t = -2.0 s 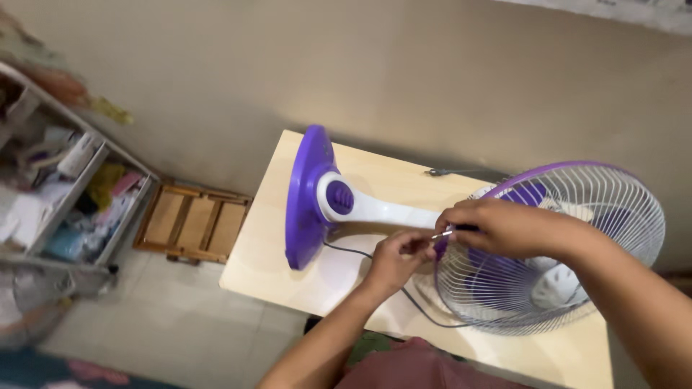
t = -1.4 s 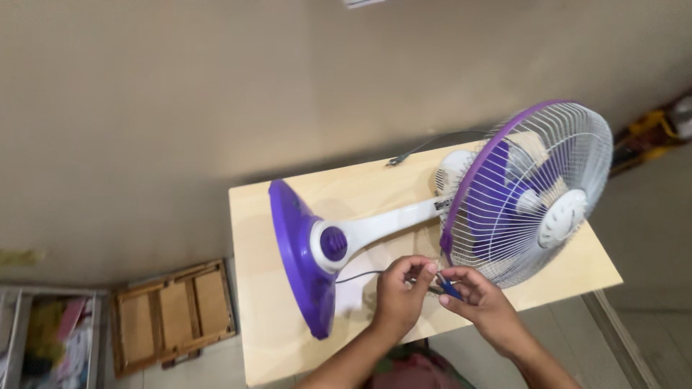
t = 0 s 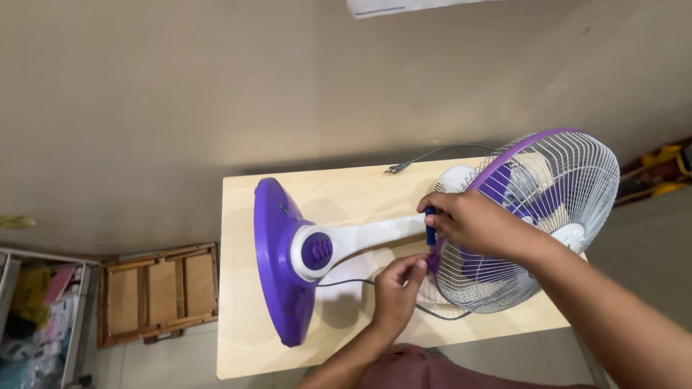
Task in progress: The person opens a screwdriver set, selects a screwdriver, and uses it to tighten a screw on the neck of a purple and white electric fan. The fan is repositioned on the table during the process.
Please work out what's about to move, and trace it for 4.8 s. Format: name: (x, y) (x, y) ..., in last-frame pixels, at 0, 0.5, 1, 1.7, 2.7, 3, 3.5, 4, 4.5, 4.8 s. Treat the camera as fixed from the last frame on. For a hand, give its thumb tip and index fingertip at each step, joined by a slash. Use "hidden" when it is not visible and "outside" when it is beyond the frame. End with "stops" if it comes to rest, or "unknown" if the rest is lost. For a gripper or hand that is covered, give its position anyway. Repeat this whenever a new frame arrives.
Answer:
small blue-handled screwdriver: (430, 228) (436, 228) (436, 234) (436, 238) (440, 244) (441, 245) (438, 242) stops
purple and white electric fan: (436, 223) (436, 223) (436, 223) (440, 223) (445, 224) stops
left hand: (423, 264)/(427, 258) (428, 254)/(430, 250) (428, 256)/(430, 252) (440, 265)/(432, 256) (443, 267)/(436, 258) (445, 269)/(438, 254) (442, 266)/(435, 254) (445, 262)/(431, 249) (437, 245)/(431, 234) (433, 244)/(434, 236)
right hand: (427, 220)/(423, 209) (434, 222)/(428, 212) (437, 229)/(423, 216) (437, 230)/(439, 223) (442, 240)/(439, 239) (440, 238)/(436, 234) (437, 243)/(442, 231) (428, 236)/(446, 229) (429, 229)/(437, 226) (422, 226)/(443, 223)

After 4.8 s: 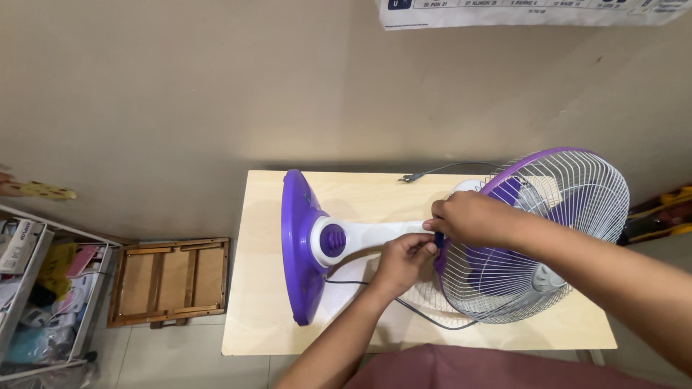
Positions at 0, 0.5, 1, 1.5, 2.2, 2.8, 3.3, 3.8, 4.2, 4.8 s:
purple and white electric fan: (450, 230) (451, 227) (448, 222) (443, 211) (435, 205) (438, 205) (436, 206) (437, 208) (436, 210) (439, 218)
left hand: (435, 247)/(437, 240) (439, 272)/(438, 263) (439, 272)/(434, 267) (444, 271)/(438, 263) (441, 267)/(431, 260) (444, 270)/(434, 262) stops
right hand: (425, 225)/(445, 225) (433, 238)/(448, 236) (449, 249)/(440, 244) (454, 247)/(440, 244) (453, 236)/(442, 231) (456, 239)/(433, 234) (459, 240)/(439, 241) (458, 248)/(441, 246) (450, 254)/(448, 248) (450, 257)/(446, 252)

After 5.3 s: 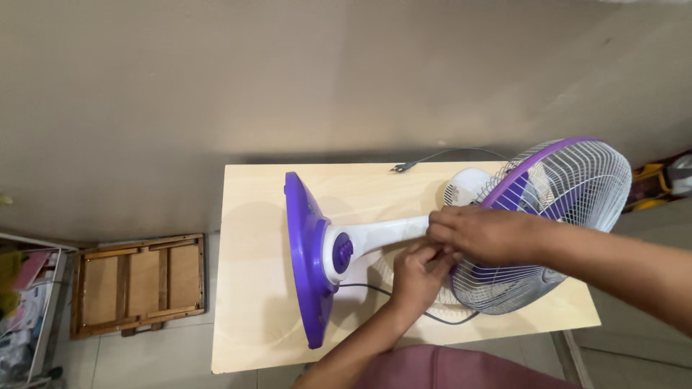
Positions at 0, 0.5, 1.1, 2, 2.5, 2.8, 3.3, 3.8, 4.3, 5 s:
small blue-handled screwdriver: hidden (458, 240) (459, 240) (457, 254) hidden hidden hidden hidden hidden hidden
left hand: (455, 254)/(450, 246) (464, 255)/(457, 241) (462, 249)/(458, 237) (456, 270)/(450, 261) stops
right hand: (451, 256)/(440, 242) (461, 237)/(456, 227) (466, 243)/(467, 239) (468, 253)/(458, 241) (458, 257)/(459, 243) (470, 247)/(448, 240) (462, 253)/(448, 240) (459, 251)/(454, 238) (461, 250)/(455, 237) (468, 251)/(449, 242)

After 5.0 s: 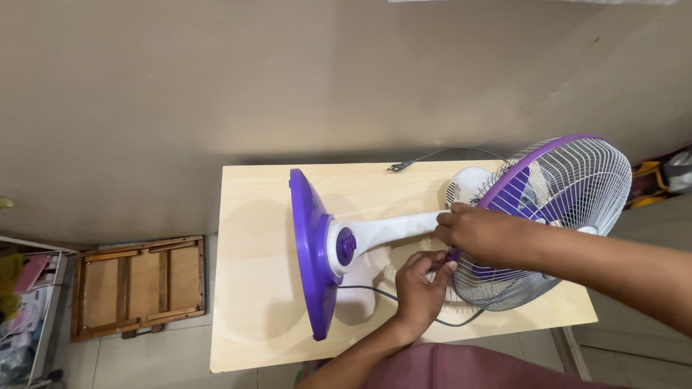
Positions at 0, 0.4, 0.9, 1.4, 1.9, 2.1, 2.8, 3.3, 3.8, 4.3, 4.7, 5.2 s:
right hand: (464, 247)/(445, 238) (467, 243)/(452, 236) (464, 245)/(455, 235) (458, 248)/(447, 233) (454, 248)/(442, 239) (449, 246)/(450, 237) (458, 247)/(457, 237) stops

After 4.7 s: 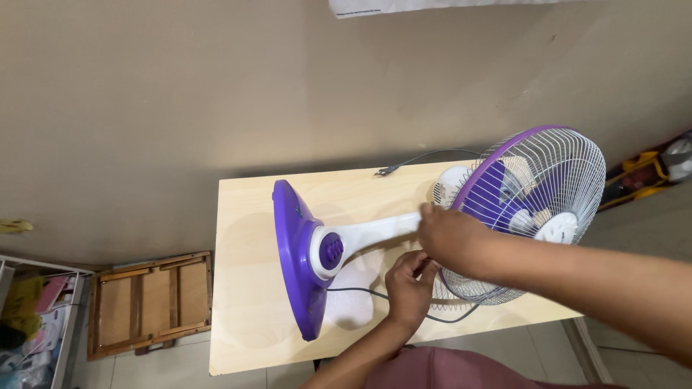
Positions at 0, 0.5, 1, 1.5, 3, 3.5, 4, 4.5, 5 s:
small blue-handled screwdriver: hidden hidden (438, 244) (441, 233) (443, 225) (444, 226) (442, 220) (440, 226) (440, 227)
left hand: (437, 261)/(433, 252) (437, 261)/(430, 251) (437, 259)/(432, 250) (444, 242)/(436, 232) (446, 234)/(441, 221) (449, 238)/(440, 229) (447, 236)/(441, 222) stops
right hand: (440, 250)/(435, 234) (441, 245)/(425, 233) (436, 238)/(427, 233) (428, 225)/(441, 215) (448, 239)/(445, 217) (440, 219)/(452, 216) (442, 235)/(431, 214) (443, 228)/(438, 218) (446, 230)/(441, 211)

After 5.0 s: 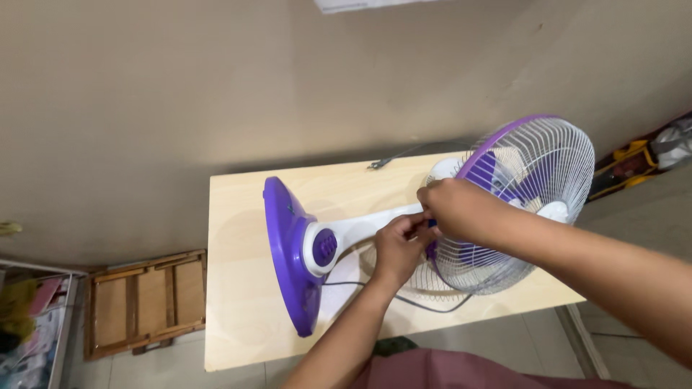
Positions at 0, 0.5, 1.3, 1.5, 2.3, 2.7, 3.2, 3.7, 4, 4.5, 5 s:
left hand: (435, 231)/(428, 217) (438, 234)/(428, 227) (427, 235)/(420, 221) (427, 238)/(417, 228) (427, 238)/(419, 226) (428, 234)/(424, 221) stops
right hand: (437, 226)/(431, 207) (426, 233)/(433, 220) (425, 238)/(420, 221) (412, 219)/(429, 216) (417, 218)/(430, 213) (429, 234)/(413, 218) (423, 220)/(424, 215) (415, 209)/(426, 203) (427, 217)/(422, 210) (433, 220)/(426, 213) (420, 215)/(429, 210)

